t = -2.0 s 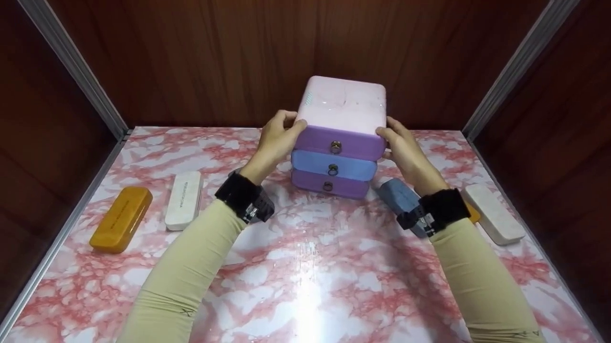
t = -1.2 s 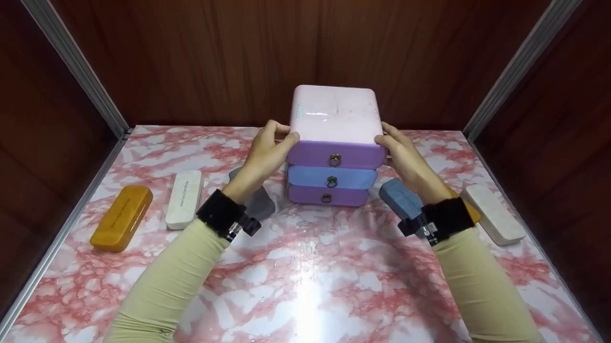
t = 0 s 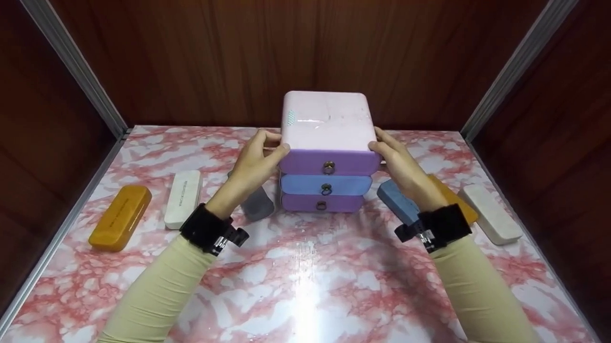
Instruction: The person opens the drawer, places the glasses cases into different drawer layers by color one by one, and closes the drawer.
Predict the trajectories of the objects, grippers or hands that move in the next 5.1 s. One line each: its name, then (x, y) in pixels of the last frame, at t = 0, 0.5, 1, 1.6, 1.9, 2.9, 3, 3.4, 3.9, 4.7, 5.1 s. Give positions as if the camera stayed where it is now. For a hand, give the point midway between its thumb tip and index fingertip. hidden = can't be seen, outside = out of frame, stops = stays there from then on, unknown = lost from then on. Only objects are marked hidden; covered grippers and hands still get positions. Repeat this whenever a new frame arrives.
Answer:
purple drawer with ring pull: (329, 163) (329, 163) (329, 163) (329, 163) (329, 163) (330, 166) (329, 167) (330, 169) (330, 171) (330, 175) (331, 177)
left hand: (291, 140) (285, 128) (289, 112) (295, 113) stops
right hand: (377, 132) (390, 133) (366, 173) (341, 178) (336, 177) (329, 174) (329, 176) (329, 179) (329, 182) (330, 191) (330, 196)

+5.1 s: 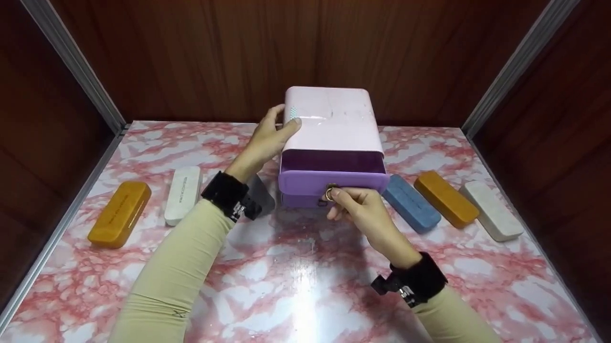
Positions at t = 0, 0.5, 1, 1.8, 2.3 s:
right hand: (333, 193) (333, 197) (334, 204) (334, 213) (333, 216)

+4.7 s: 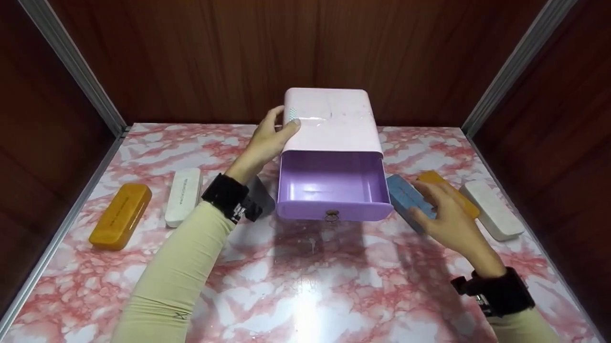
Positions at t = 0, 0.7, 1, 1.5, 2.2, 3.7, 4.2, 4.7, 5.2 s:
blue glasses case: (411, 203) (410, 202) (409, 202) (409, 202) (409, 202) (404, 171) (377, 181) (363, 178) (361, 172)
right hand: (414, 193) (414, 198) (412, 201) (410, 204) (409, 203) (411, 176) (384, 183) (369, 177) (367, 173)

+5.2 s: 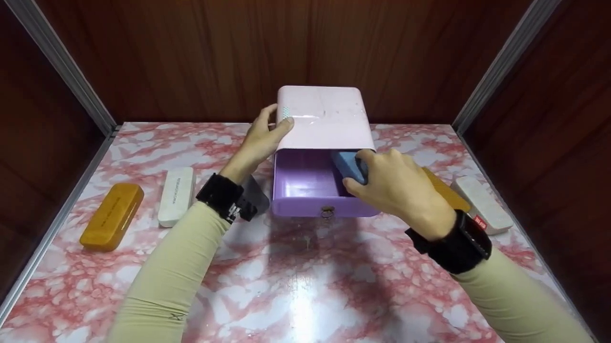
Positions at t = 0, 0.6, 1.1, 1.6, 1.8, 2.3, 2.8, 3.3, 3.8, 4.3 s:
right hand: (360, 170) (356, 167) (353, 169) (352, 169) (351, 169) (350, 173) (354, 174) (359, 163) (371, 137) (380, 116)

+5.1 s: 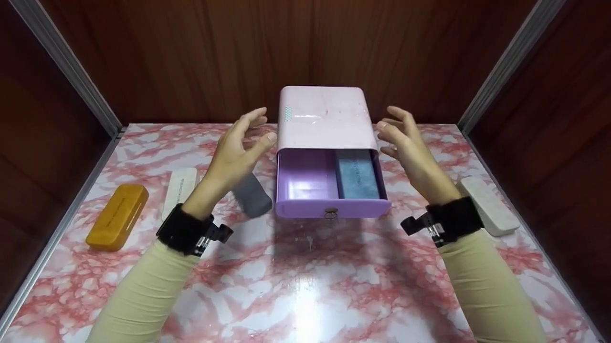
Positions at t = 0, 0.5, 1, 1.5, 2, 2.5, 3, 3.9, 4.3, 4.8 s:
gray-blue glasses case: (250, 192) (250, 192) (250, 192) (249, 189) (246, 188) (243, 188) (242, 189) (240, 167) (242, 152) (270, 155)
left hand: (275, 118) (267, 137) (263, 163) (270, 182) (270, 197) (254, 192) (247, 192) (240, 170) (241, 156) (265, 160)
right hand: (388, 113) (375, 120) (368, 122) stops

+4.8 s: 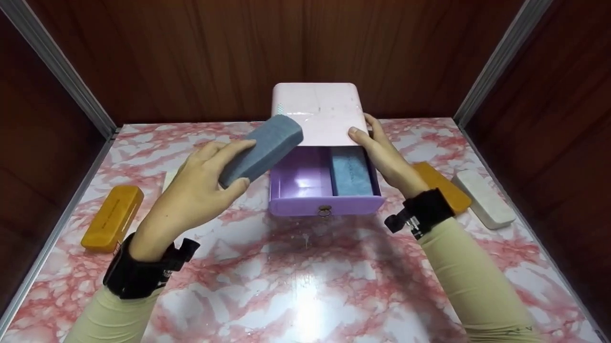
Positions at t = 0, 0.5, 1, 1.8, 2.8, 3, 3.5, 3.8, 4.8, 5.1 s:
gray-blue glasses case: (260, 152) (283, 170) (291, 173) (299, 165) (301, 165) (302, 164) (304, 164) (305, 164) (310, 168) (310, 168)
left hand: (256, 158) (278, 173) (289, 174) (299, 165) (307, 166) (307, 165) (311, 166) (313, 166) (320, 172) (320, 172)

